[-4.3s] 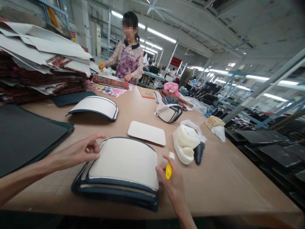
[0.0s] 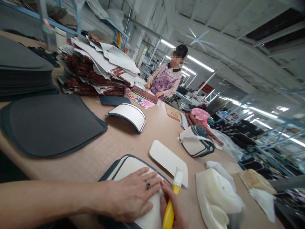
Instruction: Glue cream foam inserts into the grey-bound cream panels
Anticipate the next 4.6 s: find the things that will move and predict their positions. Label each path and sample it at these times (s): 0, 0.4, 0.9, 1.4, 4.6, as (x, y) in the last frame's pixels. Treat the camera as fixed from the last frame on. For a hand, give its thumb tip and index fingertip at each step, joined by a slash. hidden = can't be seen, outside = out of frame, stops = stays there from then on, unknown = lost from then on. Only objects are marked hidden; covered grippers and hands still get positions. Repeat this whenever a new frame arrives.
yellow-handled glue brush: (172, 202) (165, 194) (161, 198) (166, 198) hidden
cream foam insert: (141, 191) (141, 191) (141, 191) (141, 191) (137, 93)
grey-bound cream panel: (141, 191) (141, 191) (141, 191) (141, 191) (137, 93)
left hand: (154, 208)/(164, 189) (148, 210)/(158, 189) (136, 177)/(139, 157) (145, 197)/(154, 177) (149, 77)/(146, 81)
right hand: (161, 195)/(161, 187) (155, 192)/(154, 183) (156, 195)/(154, 183) (163, 192)/(161, 180) unknown

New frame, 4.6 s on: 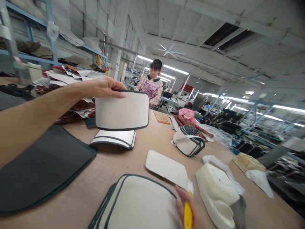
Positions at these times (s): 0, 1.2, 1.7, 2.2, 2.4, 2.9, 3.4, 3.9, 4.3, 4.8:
yellow-handled glue brush: hidden outside (270, 226) outside outside outside (211, 169) (166, 146) (181, 154) (175, 155)
cream foam insert: (122, 111) (115, 131) stops
grey-bound cream panel: (122, 111) (115, 131) stops
left hand: (126, 99)/(126, 102) (148, 196)/(158, 176) unknown

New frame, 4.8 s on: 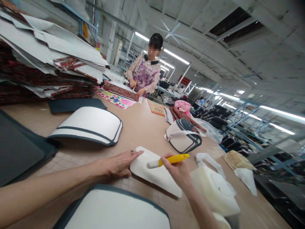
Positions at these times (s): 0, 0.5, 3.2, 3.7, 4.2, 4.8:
yellow-handled glue brush: (169, 160) (181, 175) hidden hidden hidden outside
cream foam insert: (155, 171) (155, 171) outside outside outside outside
left hand: (127, 176)/(143, 154) (129, 173)/(143, 157) outside outside outside/(75, 228) outside/(81, 218)
right hand: (162, 158)/(162, 162) (175, 172)/(176, 176) unknown

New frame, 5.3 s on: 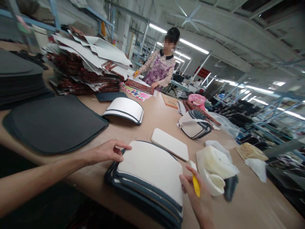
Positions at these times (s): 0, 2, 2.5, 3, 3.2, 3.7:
yellow-handled glue brush: (195, 183) hidden hidden (170, 164) (168, 171) (165, 156)
cream foam insert: (152, 169) (142, 165) stops
left hand: (124, 161)/(132, 150) (159, 172)/(165, 168) (137, 159)/(141, 144) (132, 156)/(136, 146) (150, 166)/(154, 151) (154, 169)/(156, 152)

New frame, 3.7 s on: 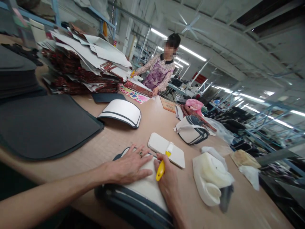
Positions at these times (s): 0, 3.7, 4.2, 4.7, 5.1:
yellow-handled glue brush: (163, 165) hidden hidden (172, 123) (162, 106)
cream foam insert: (122, 109) (122, 109) (128, 107) (132, 111) (136, 115)
grey-bound cream panel: (122, 109) (122, 109) (128, 107) (132, 111) (136, 115)
cream foam insert: (143, 178) (121, 105) (128, 92) (130, 96) (131, 100)
grey-bound cream panel: (143, 178) (120, 106) (128, 93) (130, 97) (131, 102)
left hand: (151, 180)/(154, 160) (132, 96)/(129, 94) (133, 81)/(129, 79) unknown

